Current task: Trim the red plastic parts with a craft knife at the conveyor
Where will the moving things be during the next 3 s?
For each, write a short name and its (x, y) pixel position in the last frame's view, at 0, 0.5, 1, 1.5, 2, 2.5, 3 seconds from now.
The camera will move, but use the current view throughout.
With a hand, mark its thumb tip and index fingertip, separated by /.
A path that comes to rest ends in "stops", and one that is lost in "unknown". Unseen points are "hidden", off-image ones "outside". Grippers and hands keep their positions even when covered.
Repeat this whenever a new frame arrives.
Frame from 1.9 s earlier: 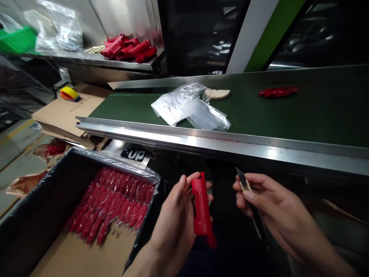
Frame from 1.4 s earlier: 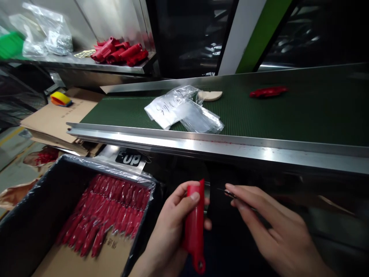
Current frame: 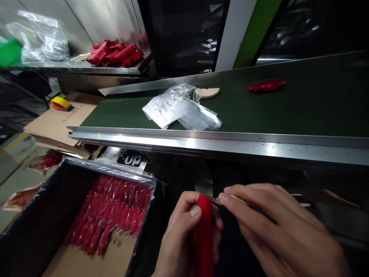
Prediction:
red plastic handle shell: (205, 237) (194, 227) (191, 223) (197, 232) (196, 230) (193, 234) (198, 236)
left hand: (197, 203)/(207, 208) (191, 190)/(197, 194) (196, 185)/(196, 188) (225, 228)/(205, 213) (220, 228)/(206, 218) (206, 226)/(207, 219) (212, 240)/(215, 230)

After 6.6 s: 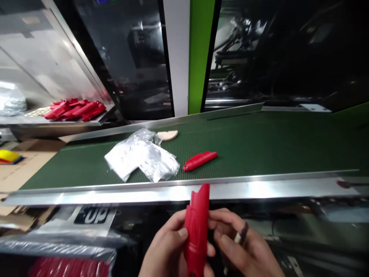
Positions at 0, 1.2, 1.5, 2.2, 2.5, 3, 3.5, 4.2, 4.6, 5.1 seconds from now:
red plastic handle shell: (197, 229) outside outside outside outside outside outside outside outside outside
craft knife: (237, 242) outside outside outside outside outside outside outside outside outside
left hand: (188, 227)/(203, 220) (110, 265)/(115, 238) (117, 276)/outside outside outside/(144, 253) outside/(165, 259) outside outside outside outside
right hand: (219, 238)/(207, 220) outside outside unknown

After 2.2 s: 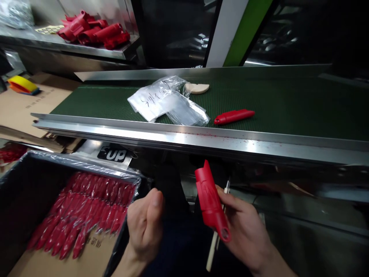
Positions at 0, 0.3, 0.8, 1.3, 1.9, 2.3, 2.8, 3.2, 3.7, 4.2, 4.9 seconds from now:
red plastic handle shell: (209, 206) (203, 203) (198, 209) (192, 230) (191, 231) (191, 233) (182, 220) (179, 208) (177, 204) (176, 208) (189, 225)
craft knife: (224, 216) (223, 213) (225, 209) (229, 190) (226, 190) (226, 192) (221, 228) (219, 229) (216, 231) (226, 207) (233, 192)
left hand: (156, 192)/(157, 215) (178, 185)/(178, 170) (200, 194)/(197, 176) (198, 206)/(198, 191) (198, 210)/(196, 193) (192, 206)/(199, 194) (180, 187)/(190, 182) (176, 176)/(188, 168) (175, 173)/(184, 167) (189, 183)/(187, 170) (214, 213)/(197, 194)

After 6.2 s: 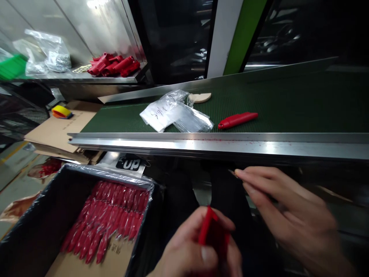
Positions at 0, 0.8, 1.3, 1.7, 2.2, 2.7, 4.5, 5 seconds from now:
red plastic handle shell: (213, 240) (206, 250) (206, 250) (204, 250) (219, 257) (184, 201) hidden (154, 184)
craft knife: (254, 183) (241, 203) (244, 200) (243, 202) (257, 187) (226, 237) hidden (280, 122)
left hand: (213, 255)/(229, 230) (198, 234)/(237, 239) (200, 237)/(239, 246) (199, 239)/(233, 249) (209, 263)/(245, 273) (175, 172)/(190, 163) unknown
right hand: (248, 191)/(234, 178) (242, 217)/(217, 213) (244, 215)/(220, 214) (242, 217)/(219, 217) (251, 202)/(233, 193) (224, 247)/(199, 243) (237, 104)/(236, 101) (186, 125)/(192, 126)

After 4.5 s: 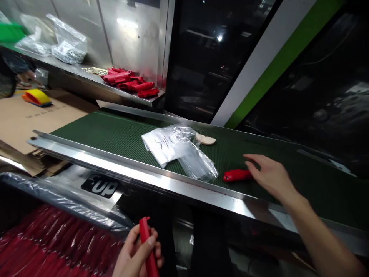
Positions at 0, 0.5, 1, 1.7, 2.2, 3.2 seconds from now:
red plastic handle shell: hidden (153, 246) (165, 254) outside outside outside
small clear plastic bag: hidden (193, 163) (196, 164) (195, 231) outside (203, 230)
right hand: (247, 163)/(244, 158) (196, 167)/(200, 168) (206, 160)/(202, 162) (197, 223)/(191, 223) outside outside

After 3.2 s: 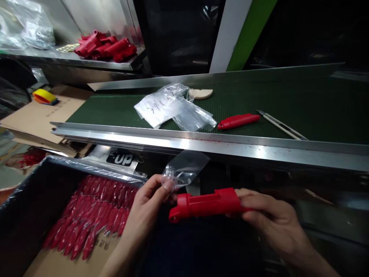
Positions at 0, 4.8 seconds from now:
red plastic handle shell: (239, 122) (243, 113)
right hand: (241, 216)/(238, 211) (271, 123)/(267, 122)

